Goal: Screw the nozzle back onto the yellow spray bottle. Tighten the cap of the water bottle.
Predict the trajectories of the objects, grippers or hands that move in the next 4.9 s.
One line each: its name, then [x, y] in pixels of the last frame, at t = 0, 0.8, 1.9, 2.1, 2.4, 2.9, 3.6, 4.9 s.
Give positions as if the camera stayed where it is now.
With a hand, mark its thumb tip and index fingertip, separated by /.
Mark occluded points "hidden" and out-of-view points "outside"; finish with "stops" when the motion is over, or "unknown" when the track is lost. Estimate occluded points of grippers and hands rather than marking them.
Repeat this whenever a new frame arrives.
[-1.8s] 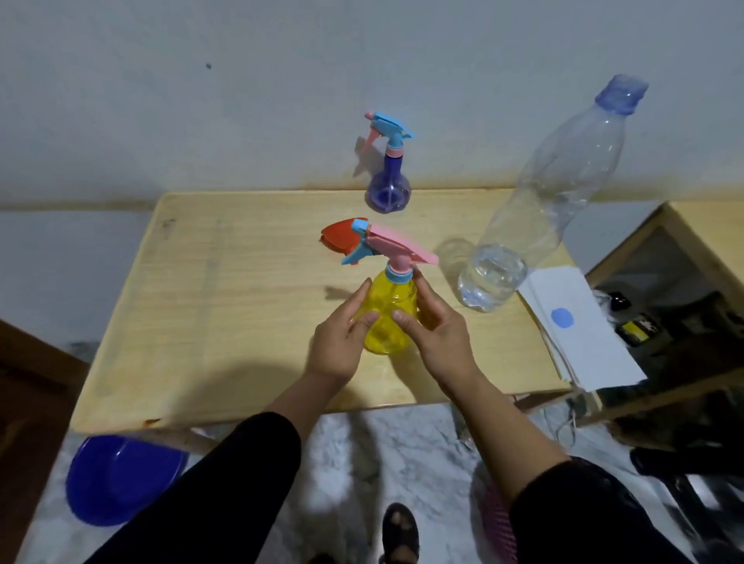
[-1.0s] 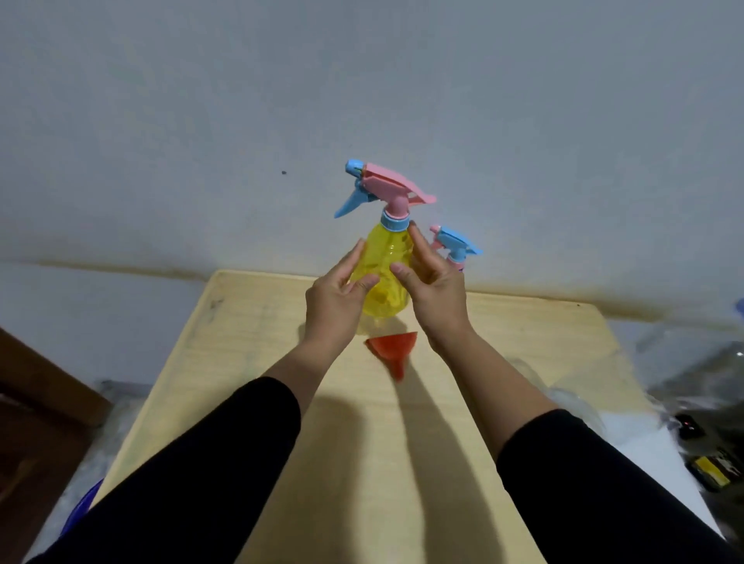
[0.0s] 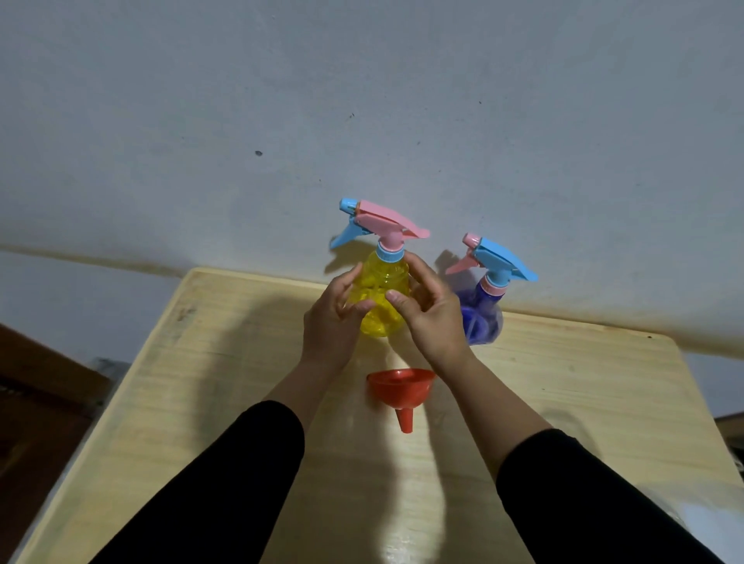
left hand: [376, 298]/[360, 266] [356, 321]/[331, 288] outside/[511, 531] outside outside outside outside outside
right hand: [390, 292]/[402, 253] [416, 302]/[423, 272] outside outside outside outside outside outside

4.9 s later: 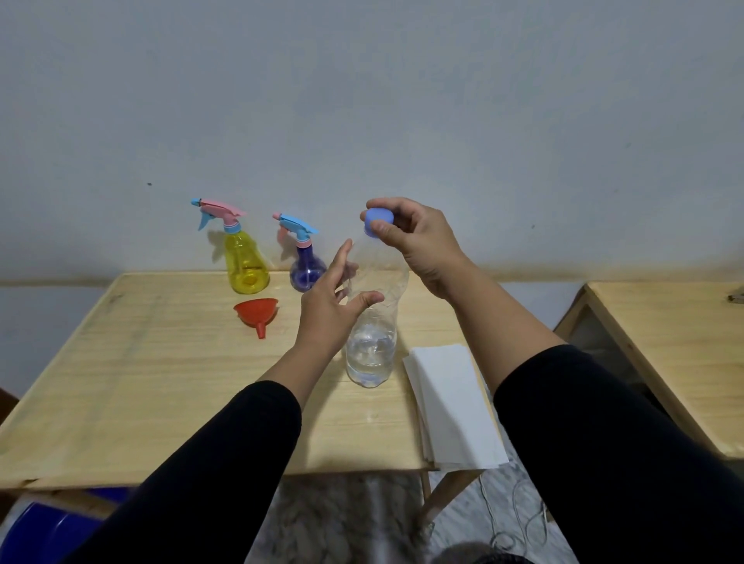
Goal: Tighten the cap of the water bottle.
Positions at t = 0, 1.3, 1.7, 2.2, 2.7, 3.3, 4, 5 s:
clear plastic water bottle: [374, 297] [375, 297] [376, 295] [364, 290] [344, 278] [390, 218] [393, 204] [389, 209]
blue bottle cap: [379, 220] [386, 224] [386, 224] [382, 220] [367, 205] [406, 152] [403, 146] [400, 145]
red funnel: [257, 313] [257, 313] [257, 313] [257, 313] [262, 318] [335, 285] [347, 280] [346, 280]
left hand: [383, 291]/[346, 240] [377, 303]/[346, 243] [355, 313]/[343, 250] [280, 322]/[289, 285] [249, 325]/[260, 320] [340, 292]/[326, 267] [356, 281]/[336, 272] [342, 269]/[332, 260]
right hand: [371, 226]/[369, 208] [375, 248]/[393, 199] [351, 294]/[408, 233] [343, 300]/[406, 251] [333, 277]/[390, 238] [373, 223]/[428, 181] [378, 214]/[422, 171] [409, 276]/[424, 269]

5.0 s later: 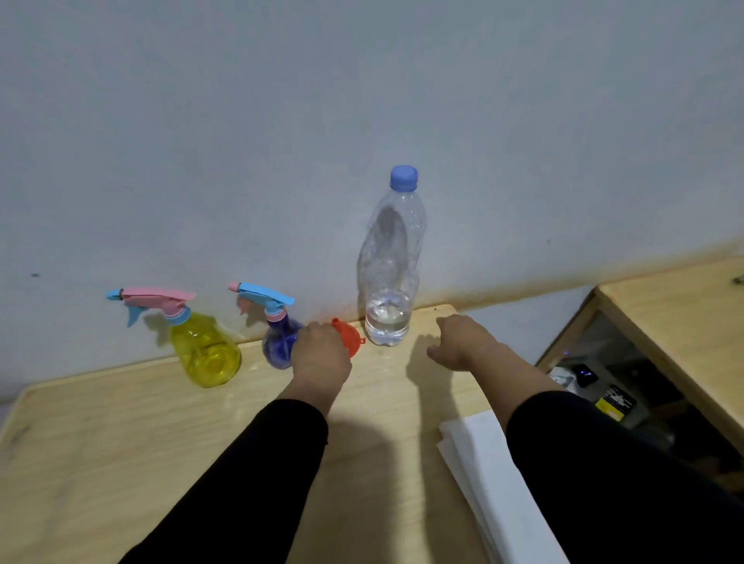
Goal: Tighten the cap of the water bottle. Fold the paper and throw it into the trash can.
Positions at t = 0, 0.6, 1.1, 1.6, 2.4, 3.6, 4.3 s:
white paper tissue: [500, 483] [500, 483] [500, 483] [510, 490] [512, 485] [338, 416] [303, 404]
left hand: [340, 341]/[323, 328] [433, 314]/[410, 291] [480, 478]/[492, 453] [467, 467]/[470, 468] [475, 426]/[479, 435] [319, 419]/[313, 392] [283, 412]/[276, 380]
right hand: [428, 339]/[440, 320] [508, 347]/[532, 345] [534, 528]/[542, 511] [493, 542]/[516, 519] [558, 510]/[551, 497] [349, 415]/[361, 386] [304, 413]/[316, 378]

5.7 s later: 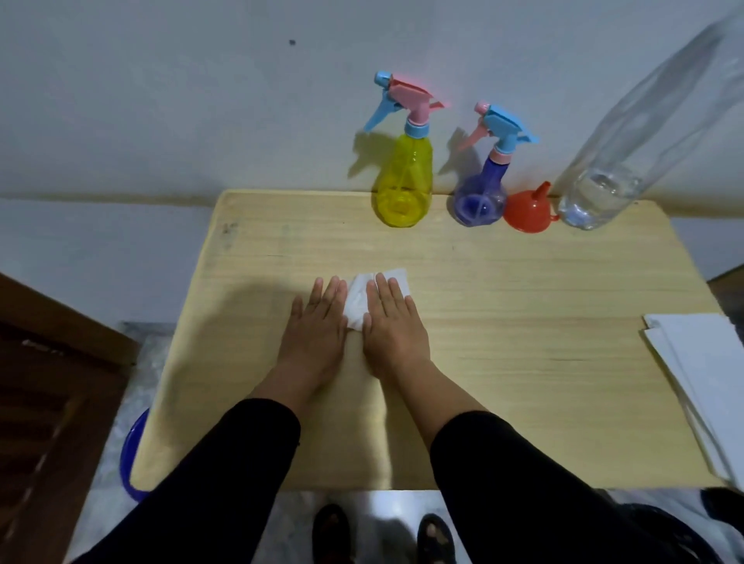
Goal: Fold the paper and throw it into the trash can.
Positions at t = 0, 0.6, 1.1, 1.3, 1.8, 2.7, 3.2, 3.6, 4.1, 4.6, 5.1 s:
white paper tissue: [363, 299] [545, 322] [481, 347] [383, 367] [310, 425] [582, 424] [596, 447] [722, 521] outside outside outside
left hand: [340, 312]/[340, 276] [524, 332]/[524, 295] [460, 359]/[458, 320] [365, 395]/[358, 342] [285, 447]/[282, 398] [577, 447]/[547, 396] [602, 490]/[561, 467] [717, 509]/[691, 497] outside outside outside
right hand: [371, 310]/[376, 274] [557, 334]/[560, 300] [494, 360]/[499, 323] [399, 385]/[396, 348] [325, 444]/[328, 395] [604, 449]/[599, 401] [613, 486]/[606, 472] outside outside outside outside

